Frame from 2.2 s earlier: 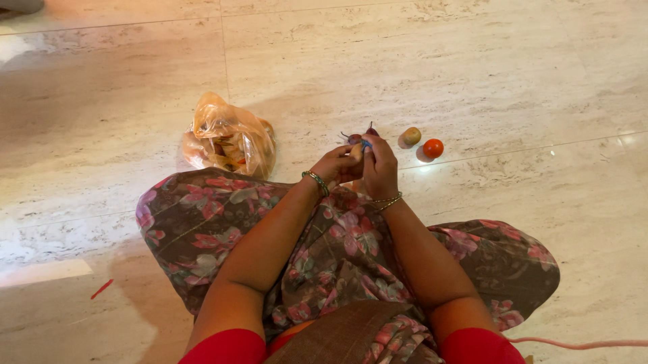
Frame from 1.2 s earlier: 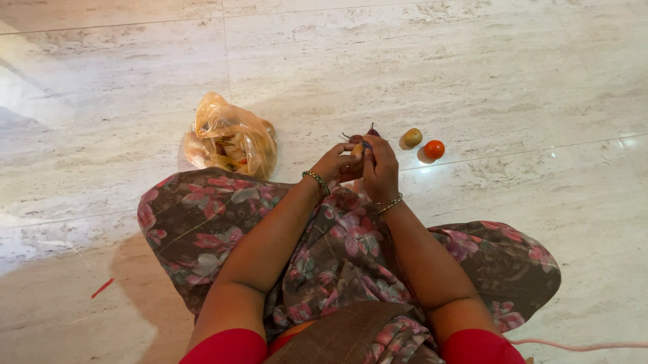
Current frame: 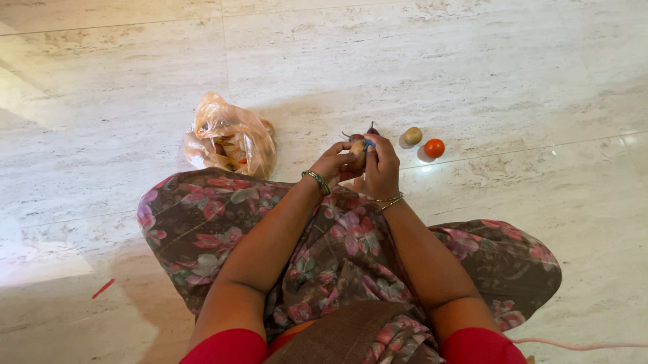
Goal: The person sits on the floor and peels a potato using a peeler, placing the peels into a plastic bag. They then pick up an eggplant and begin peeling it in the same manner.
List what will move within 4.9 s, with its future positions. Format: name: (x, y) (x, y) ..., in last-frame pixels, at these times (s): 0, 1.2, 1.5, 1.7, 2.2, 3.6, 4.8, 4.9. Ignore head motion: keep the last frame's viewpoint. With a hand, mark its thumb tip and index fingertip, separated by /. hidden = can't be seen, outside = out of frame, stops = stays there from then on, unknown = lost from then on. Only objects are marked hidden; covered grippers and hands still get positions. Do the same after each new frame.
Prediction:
small dark blue cloth: (369, 146) (372, 144) (370, 152) (364, 147) (365, 145) (366, 150) (354, 149) (361, 146)
left hand: (356, 151)/(356, 146) (358, 155)/(359, 148) (353, 148)/(354, 142) (347, 143)/(349, 139) (355, 154)/(356, 148) (343, 146)/(346, 143) (345, 148)/(350, 146) (349, 151)/(351, 148)
right hand: (372, 148)/(367, 137) (376, 143)/(371, 136) (374, 145)/(369, 137) (366, 149)/(365, 136) (370, 148)/(366, 137) (366, 148)/(367, 143) (356, 153)/(355, 138) (363, 149)/(360, 138)

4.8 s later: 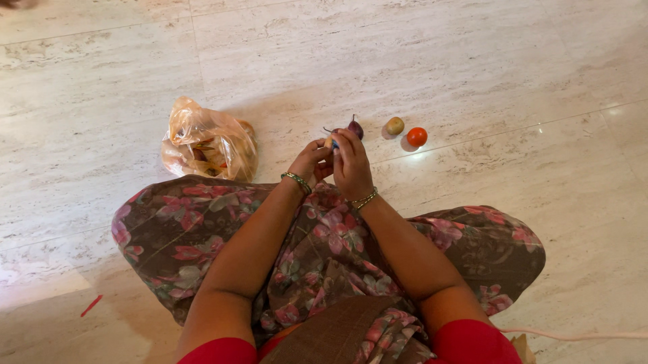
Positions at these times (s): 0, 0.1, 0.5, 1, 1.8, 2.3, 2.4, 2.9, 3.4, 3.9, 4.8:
small dark blue cloth: (335, 146) (342, 142) (343, 144) (341, 143) (333, 147) (350, 145) (347, 145) (341, 142) (343, 141) (352, 141) (340, 144)
right hand: (338, 149)/(335, 135) (345, 144)/(341, 133) (344, 146)/(342, 132) (344, 145)/(339, 132) (338, 152)/(333, 134) (351, 140)/(346, 133) (349, 142)/(345, 134) (344, 145)/(340, 132) (344, 145)/(345, 134) (353, 138)/(349, 134) (347, 150)/(342, 135)

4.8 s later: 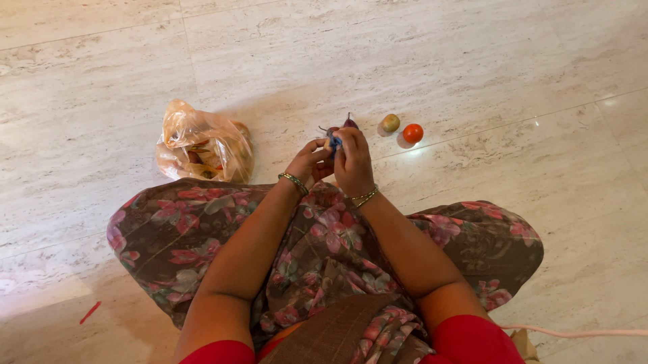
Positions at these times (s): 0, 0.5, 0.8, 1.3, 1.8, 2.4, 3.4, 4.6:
small dark blue cloth: (335, 143) (339, 141) (326, 149) (349, 138) (329, 146) (349, 138) (337, 140) (337, 141)
left hand: (328, 147)/(332, 142) (324, 144)/(326, 138) (320, 143)/(325, 137) (330, 147)/(331, 140) (318, 140)/(322, 134) (331, 149)/(332, 141) stops
right hand: (343, 148)/(337, 133) (345, 145)/(341, 131) (333, 154)/(327, 137) (350, 136)/(347, 128) (334, 151)/(332, 135) (349, 135)/(346, 129) (340, 142)/(337, 130) (340, 142)/(337, 131)

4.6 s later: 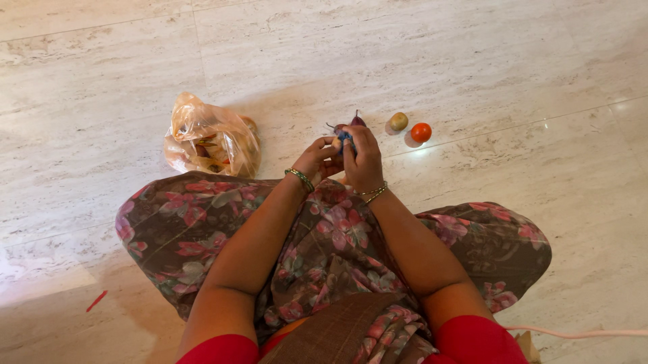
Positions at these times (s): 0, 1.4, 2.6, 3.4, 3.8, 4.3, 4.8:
yellow-brown potato: (337, 145) (342, 146) (341, 146) (327, 138) (326, 126) (397, 97) (394, 102)
small dark blue cloth: (345, 139) (352, 139) (353, 139) (337, 134) (333, 128) (401, 104) hidden
left hand: (336, 146)/(339, 140) (338, 147)/(341, 139) (337, 147)/(340, 140) (324, 140)/(326, 138) (299, 130)/(320, 133) (312, 141)/(324, 149) (313, 149)/(324, 156)
right hand: (348, 140)/(345, 129) (353, 137)/(350, 128) (353, 136)/(349, 128) (338, 134)/(337, 126) (320, 140)/(318, 122) (384, 110)/(399, 96) (378, 125)/(386, 113)

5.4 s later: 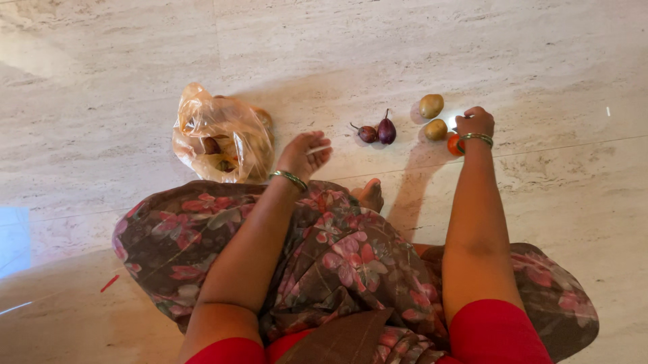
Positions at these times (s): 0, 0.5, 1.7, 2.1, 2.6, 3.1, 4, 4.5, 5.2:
small dark blue cloth: hidden (469, 137) (512, 92) (524, 82) (529, 107) (465, 176) (454, 159) (449, 161) (447, 163)
orange plastic bag of vegetables: (222, 136) (219, 135) (221, 135) (223, 131) (225, 128) (215, 137) (228, 123) stops
red tomato: (456, 145) (461, 139) (484, 155) stops
left hand: (310, 133)/(320, 135) (203, 124)/(206, 123) (254, 128)/(223, 128) (243, 122)/(229, 130) (244, 126)/(243, 124) (240, 122)/(244, 112) (273, 126)/(264, 116) (273, 127)/(265, 117) (266, 130)/(256, 124)
right hand: (457, 118)/(466, 114) (446, 141)/(472, 132) (513, 75)/(524, 75) (520, 61)/(531, 55) (518, 87)/(534, 74) (451, 158)/(466, 147) (441, 151)/(454, 142) (434, 156)/(446, 144) (434, 156)/(446, 144)

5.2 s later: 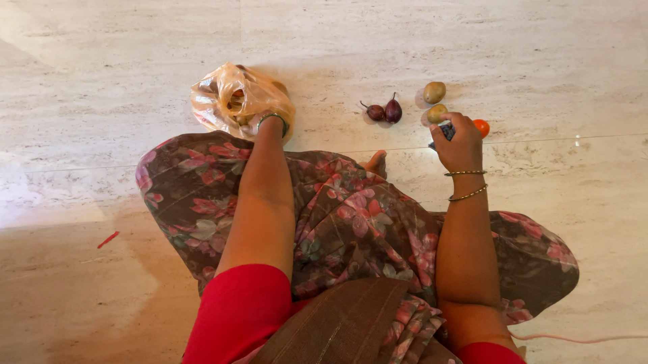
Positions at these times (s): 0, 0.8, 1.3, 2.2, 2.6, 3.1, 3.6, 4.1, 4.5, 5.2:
small dark blue cloth: (443, 133) (447, 132) (442, 137) (438, 135) (435, 144) (433, 142) (435, 145) (433, 147) (432, 144) (440, 136)
orange plastic bag of vegetables: (243, 103) (240, 104) (240, 103) (236, 111) (234, 112) (234, 109) (237, 111) (232, 112) (232, 112) (245, 95)
left hand: (275, 111)/(265, 106) (251, 97)/(244, 96) (242, 112)/(232, 112) (242, 121)/(232, 122) (240, 114)/(231, 116) (241, 109)/(231, 112) (240, 103)/(229, 107) (239, 105)/(228, 110) (230, 104)/(219, 109) (239, 91)/(228, 101)
right hand: (433, 126)/(443, 117) (434, 126)/(445, 117) (429, 130)/(439, 121) (426, 128)/(437, 118) (423, 137)/(434, 128) (423, 136)/(432, 127) (425, 139)/(435, 128) (422, 141)/(431, 132) (421, 138)/(430, 129) (428, 129)/(439, 117)

